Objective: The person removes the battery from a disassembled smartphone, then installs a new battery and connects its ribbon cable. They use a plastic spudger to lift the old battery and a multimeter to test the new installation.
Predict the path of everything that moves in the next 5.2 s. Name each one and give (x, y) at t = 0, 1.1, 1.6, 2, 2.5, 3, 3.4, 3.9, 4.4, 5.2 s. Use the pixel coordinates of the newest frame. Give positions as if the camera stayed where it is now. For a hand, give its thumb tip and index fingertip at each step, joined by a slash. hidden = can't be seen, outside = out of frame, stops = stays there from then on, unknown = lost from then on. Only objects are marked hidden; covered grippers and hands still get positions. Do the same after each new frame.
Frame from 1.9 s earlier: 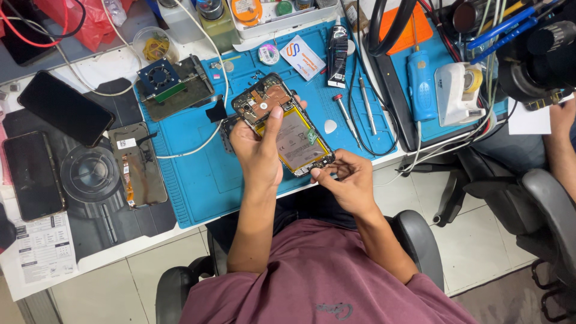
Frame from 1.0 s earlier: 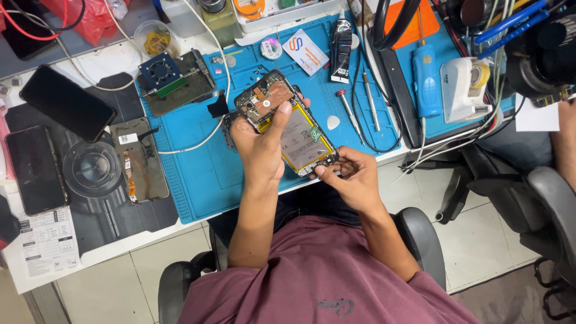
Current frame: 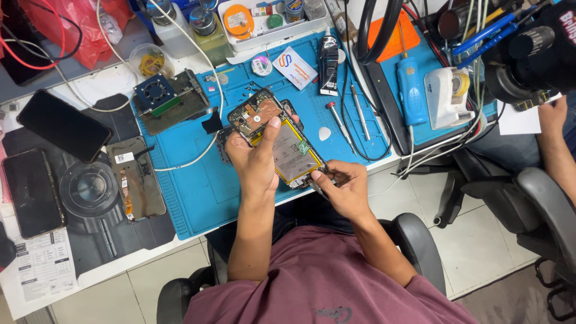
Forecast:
opened smartphone with yellow-edged battery: (282, 140) (282, 139) (282, 139) (284, 139) (294, 121) (293, 115) (296, 117) (294, 117) (278, 113) (276, 116)
white charging cable: (320, 191) (319, 191) (318, 193) (319, 192) (330, 186) (330, 181) (330, 181) (330, 180) (332, 168) (332, 169)
left hand: (278, 120)/(276, 109) (278, 119)/(276, 108) (277, 117)/(276, 107) (281, 118)/(279, 107) (305, 140)/(293, 107) (320, 159)/(297, 115) (321, 162)/(300, 124) (320, 162)/(300, 124) (312, 153)/(277, 110) (314, 156)/(272, 111)
right hand: (313, 173)/(310, 172) (314, 174)/(313, 172) (312, 174)/(311, 173) (314, 173)/(312, 173) (326, 161)/(324, 159) (329, 157)/(324, 156) (328, 159)/(324, 154) (329, 158)/(325, 156) (321, 167)/(335, 150) (317, 163)/(325, 151)

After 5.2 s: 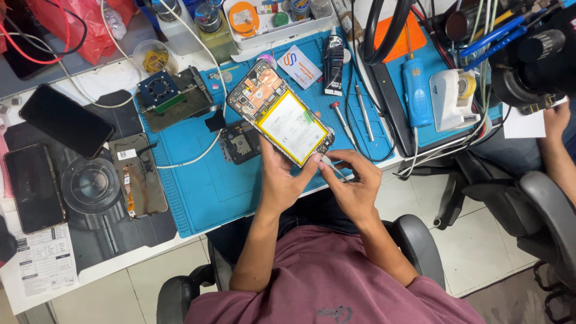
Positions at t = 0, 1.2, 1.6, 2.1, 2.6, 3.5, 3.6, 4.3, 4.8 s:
opened smartphone with yellow-edged battery: (281, 115) (283, 115) (281, 116) (281, 116) (285, 120) (286, 122) (286, 123) (250, 112) (261, 114)
white charging cable: (336, 170) (336, 173) (334, 173) (334, 173) (329, 182) (327, 183) (328, 183) (324, 168) (319, 159)
left hand: (318, 157)/(277, 110) (318, 159)/(277, 112) (315, 160)/(276, 113) (316, 160)/(275, 113) (314, 165)/(288, 117) (316, 168)/(291, 118) (317, 168)/(292, 120) (295, 142)/(249, 106) (304, 148)/(263, 111)
right hand: (321, 163)/(329, 152) (320, 166)/(329, 156) (318, 166)/(328, 157) (318, 167)/(327, 156) (329, 164)/(319, 173) (328, 171)/(319, 172) (329, 171)/(320, 172) (323, 171)/(314, 163) (315, 163)/(325, 154)

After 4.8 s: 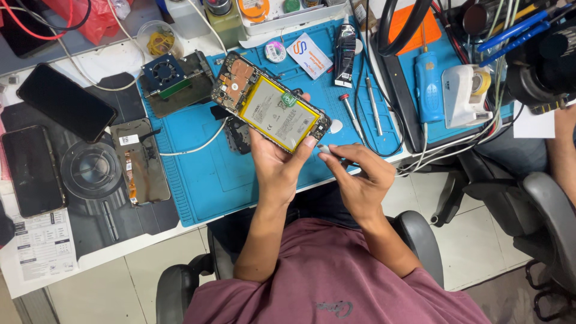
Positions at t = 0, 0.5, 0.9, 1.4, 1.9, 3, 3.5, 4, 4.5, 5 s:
opened smartphone with yellow-edged battery: (270, 103) (273, 103) (265, 109) (268, 119) (274, 121) (270, 121) (266, 140) (263, 152) (265, 169) (267, 165)
white charging cable: (328, 151) (330, 151) (325, 151) (318, 167) (331, 177) (331, 177) (324, 172) (317, 167) (318, 159) (316, 153)
left hand: (313, 139)/(272, 99) (318, 143)/(276, 99) (313, 144)/(281, 111) (301, 154)/(265, 115) (307, 157)/(276, 117) (304, 153)/(267, 112) (288, 174)/(258, 138) (284, 185)/(253, 151) (262, 196)/(220, 142) (266, 188)/(239, 149)
right hand: (323, 155)/(334, 146) (328, 155)/(334, 145) (323, 156)/(330, 148) (323, 165)/(327, 153) (382, 295)/(377, 294) (377, 265)/(372, 265) (306, 165)/(310, 135) (314, 172)/(316, 160) (317, 164)/(316, 154) (321, 158)/(319, 147)

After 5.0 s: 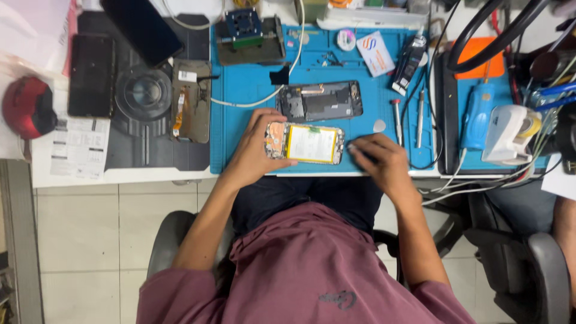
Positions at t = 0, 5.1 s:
opened smartphone with yellow-edged battery: (304, 143) (290, 144)
left hand: (295, 165)/(284, 120) (280, 63)/(289, 88)
right hand: (355, 153)/(357, 143) (320, 9)/(315, 9)

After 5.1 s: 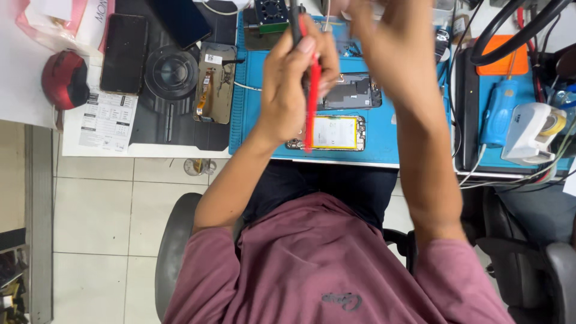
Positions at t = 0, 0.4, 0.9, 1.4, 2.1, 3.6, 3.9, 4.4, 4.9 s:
red multimeter probe: (313, 90) (262, 127) (265, 140) (273, 134) stops
black multimeter probe: (295, 27) (250, 82) (260, 105) (270, 100) (273, 98) (265, 104) stops
left hand: (310, 36)/(316, 63) (259, 97)/(266, 110) (265, 118)/(268, 131) (273, 113)/(277, 126) (276, 112)/(278, 125) (270, 115)/(275, 128) stops
right hand: outside (315, 129)/(312, 122) (315, 133)/(310, 125) (320, 133)/(313, 127) (319, 138)/(314, 125) (311, 138)/(311, 127) (311, 138)/(311, 127) (319, 131)/(315, 120) (314, 124)/(312, 117)

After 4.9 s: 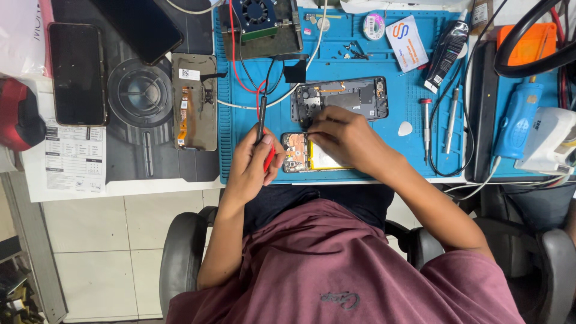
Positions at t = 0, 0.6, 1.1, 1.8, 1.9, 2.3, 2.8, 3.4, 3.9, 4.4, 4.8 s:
red multimeter probe: (269, 158) (267, 146) (351, 132) (343, 130) (343, 129) (341, 128) (339, 131) (340, 131) (338, 131) stops
black multimeter probe: (261, 120) (233, 102) (267, 105) (269, 117) (270, 117) (266, 117) stops
left hand: (267, 136)/(274, 148) (247, 121)/(259, 129) (266, 117)/(285, 113) (278, 123)/(278, 123) (282, 122)/(280, 117) (280, 119)/(276, 111) stops
right hand: (314, 140)/(312, 132) (309, 155)/(310, 138) (333, 149)/(335, 135) (319, 135)/(324, 128) (319, 135)/(324, 127) (317, 134)/(322, 127) (316, 133)/(321, 128) stops

